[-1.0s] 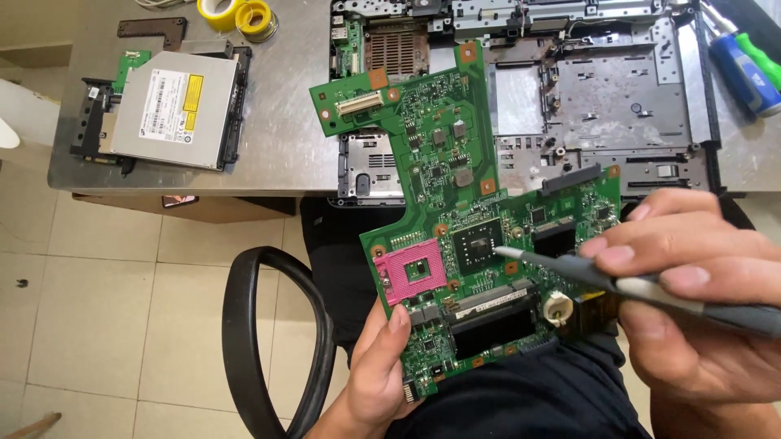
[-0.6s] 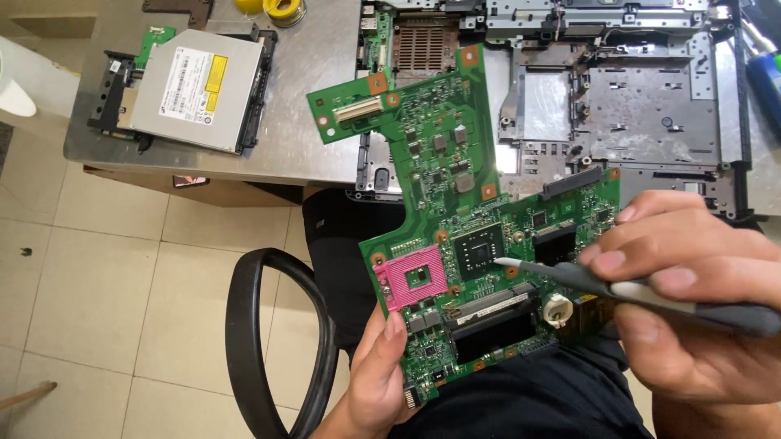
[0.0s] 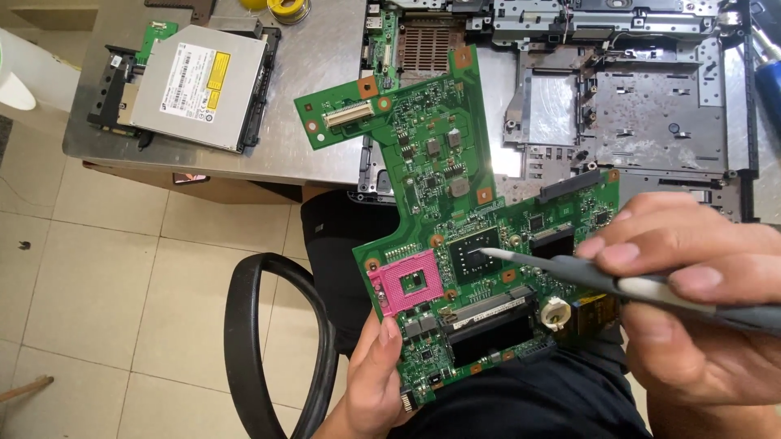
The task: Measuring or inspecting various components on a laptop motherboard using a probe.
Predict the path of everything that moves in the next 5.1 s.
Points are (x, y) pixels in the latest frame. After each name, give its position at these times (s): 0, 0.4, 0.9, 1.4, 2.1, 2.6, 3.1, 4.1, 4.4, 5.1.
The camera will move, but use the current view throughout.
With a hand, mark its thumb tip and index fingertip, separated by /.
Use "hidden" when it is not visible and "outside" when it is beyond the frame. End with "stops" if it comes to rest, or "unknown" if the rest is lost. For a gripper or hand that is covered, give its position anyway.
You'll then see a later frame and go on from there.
green laptop motherboard: (475, 248) (475, 241) (478, 235) (503, 242) (516, 246) (534, 216) (545, 210) (573, 219) stops
gray-handled scalpel probe: (637, 289) (631, 249) (630, 236) (649, 243) (662, 250) (600, 331) (599, 344) (647, 344) (676, 252) (683, 266)
left hand: (389, 323)/(400, 282) (387, 309)/(396, 272) (389, 291)/(408, 257) (411, 299)/(423, 264) (419, 300)/(426, 265) (427, 274)/(462, 235) (437, 263)/(477, 228) (452, 272)/(494, 236) (456, 274)/(490, 233) (464, 274)/(487, 233)
right hand: (633, 312)/(681, 289) (636, 271)/(674, 250) (629, 254)/(670, 230) (653, 263)/(693, 234) (671, 266)/(717, 236) (578, 371)/(594, 328) (597, 388)/(601, 350) (648, 363)/(661, 349) (725, 269)/(709, 232) (713, 271)/(718, 245)

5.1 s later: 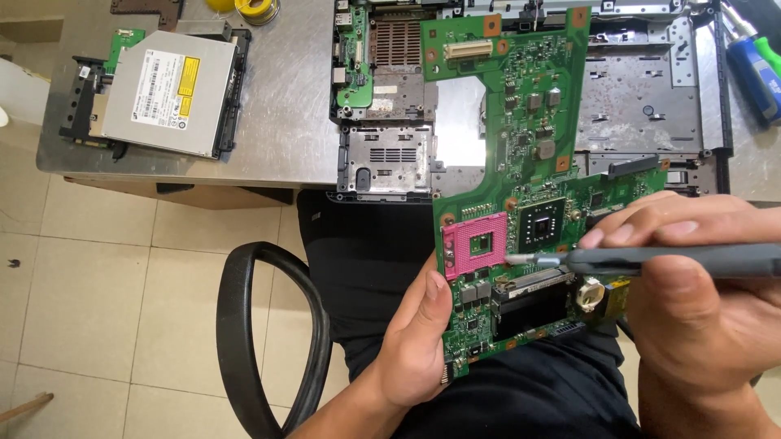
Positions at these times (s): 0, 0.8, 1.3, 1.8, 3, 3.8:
green laptop motherboard: (541, 218) (552, 228) (543, 220) (539, 224) (453, 169) (445, 153)
gray-handled scalpel probe: (647, 261) (662, 228) (644, 255) (574, 327) (485, 394) (500, 421)
left hand: (435, 277)/(461, 233) (441, 284)/(466, 237) (435, 281)/(464, 236) (433, 275)/(476, 232) (356, 244)/(427, 203) (350, 231)/(428, 186)
right hand: (673, 266)/(680, 238) (708, 262)/(722, 226) (654, 268)/(686, 234) (571, 366)/(592, 331) (489, 434)/(492, 401) (507, 425)/(487, 388)

